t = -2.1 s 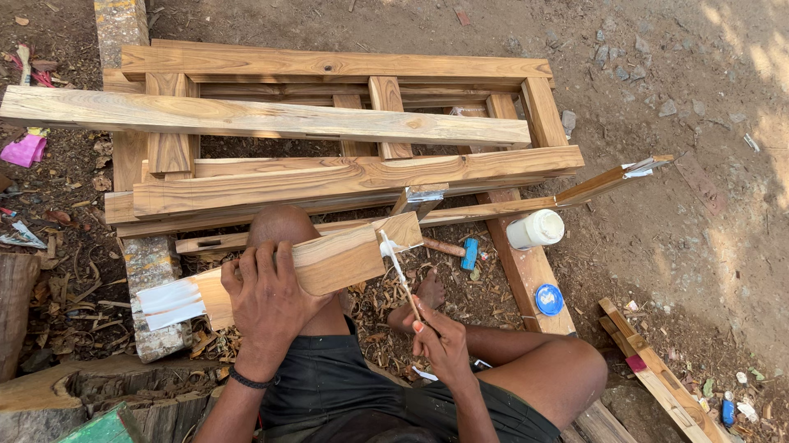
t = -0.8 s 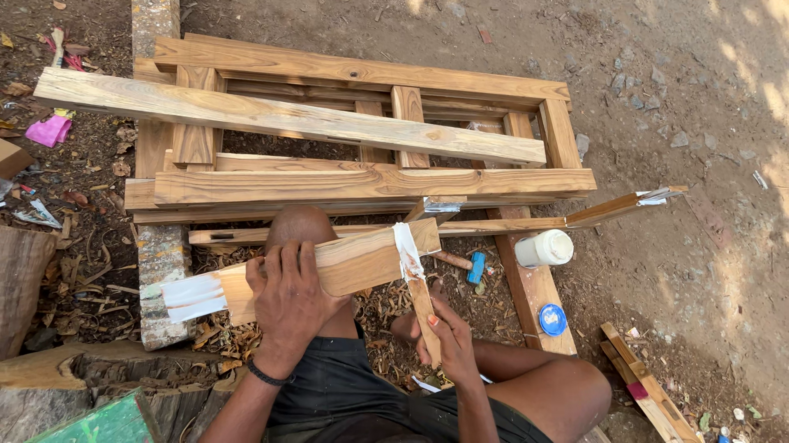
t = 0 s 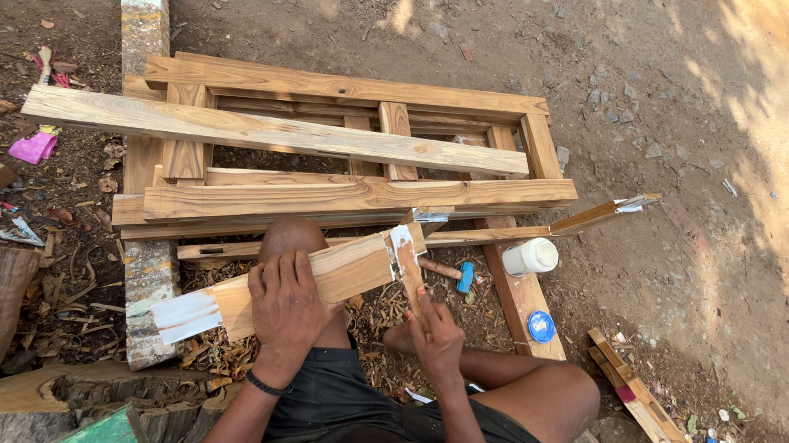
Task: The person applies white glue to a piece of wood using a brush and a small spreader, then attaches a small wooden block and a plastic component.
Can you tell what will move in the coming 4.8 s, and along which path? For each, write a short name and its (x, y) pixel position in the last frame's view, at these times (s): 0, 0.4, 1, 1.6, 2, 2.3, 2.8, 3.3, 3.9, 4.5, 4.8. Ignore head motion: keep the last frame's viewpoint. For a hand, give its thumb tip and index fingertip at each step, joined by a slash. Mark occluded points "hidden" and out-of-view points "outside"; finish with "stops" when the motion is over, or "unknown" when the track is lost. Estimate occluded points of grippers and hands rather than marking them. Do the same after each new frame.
flat wooden glue spreader stick: (412, 278) (437, 294) (434, 254) (434, 279) (440, 284) (461, 276) (458, 280) (413, 252) (411, 275) (482, 265) (502, 279)
right hand: (411, 313)/(421, 292) (430, 329)/(445, 304) (430, 285)/(440, 262) (427, 311)/(440, 287) (438, 318)/(453, 296) (452, 312)/(467, 290) (450, 314)/(466, 290) (417, 285)/(427, 259) (408, 310)/(420, 285) (469, 292)/(487, 274) (497, 302)/(496, 283)

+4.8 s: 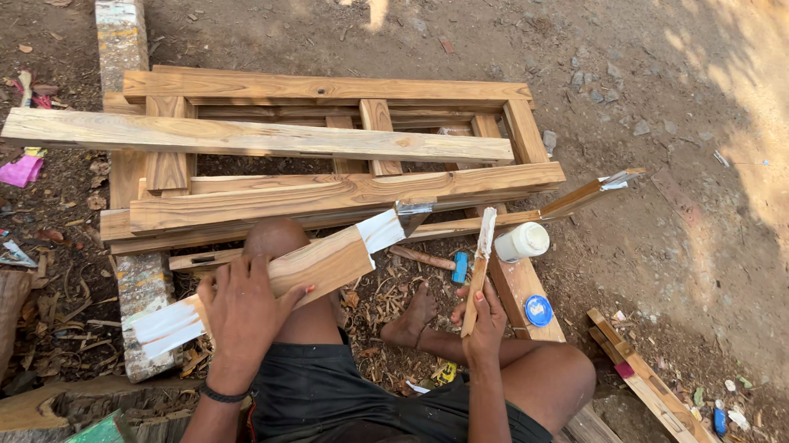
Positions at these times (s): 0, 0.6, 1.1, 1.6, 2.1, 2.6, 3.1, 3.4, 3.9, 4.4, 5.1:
short wooden board with glue-coated tenons: (272, 282) (273, 306) (271, 292) (268, 288) (272, 290) (275, 290) (277, 291) (275, 292) (273, 294) (274, 296) (282, 301)
flat wooden glue spreader stick: (478, 271) (467, 267) (428, 252) (416, 259) (404, 276) (444, 260) (404, 274) (418, 268) (428, 261) (435, 265) (466, 261)
left hand: (313, 295)/(261, 258) (310, 319)/(264, 287) (288, 286)/(276, 277) (281, 284)/(273, 275) (280, 284)/(278, 277) (283, 286)/(283, 270) (286, 284)/(285, 270) (286, 286)/(285, 271) (285, 286)/(284, 270) (282, 284)/(282, 276) (292, 297)/(293, 273)
right hand: (475, 294)/(473, 275) (457, 290)/(468, 268) (412, 283)/(430, 263) (411, 291)/(424, 270) (409, 308)/(418, 283) (441, 297)/(456, 271) (407, 308)/(419, 283) (416, 300)/(429, 278) (427, 292)/(441, 270) (434, 296)/(448, 272) (459, 297)/(478, 272)

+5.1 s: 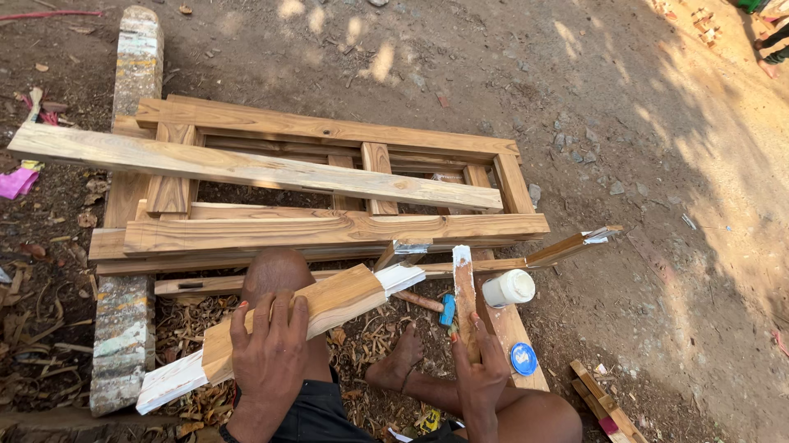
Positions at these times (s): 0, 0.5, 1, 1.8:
short wooden board with glue-coated tenons: (284, 330) (279, 330) (290, 335) (246, 295)
flat wooden glue spreader stick: (466, 303) (433, 336) (439, 342) (528, 319)
left hand: (294, 327)/(297, 303) (307, 334)/(315, 301) (304, 338)/(315, 305) (229, 332)/(222, 290)
right hand: (457, 338)/(477, 314) (436, 372)/(449, 343) (436, 376)/(452, 348) (534, 312)/(525, 308)

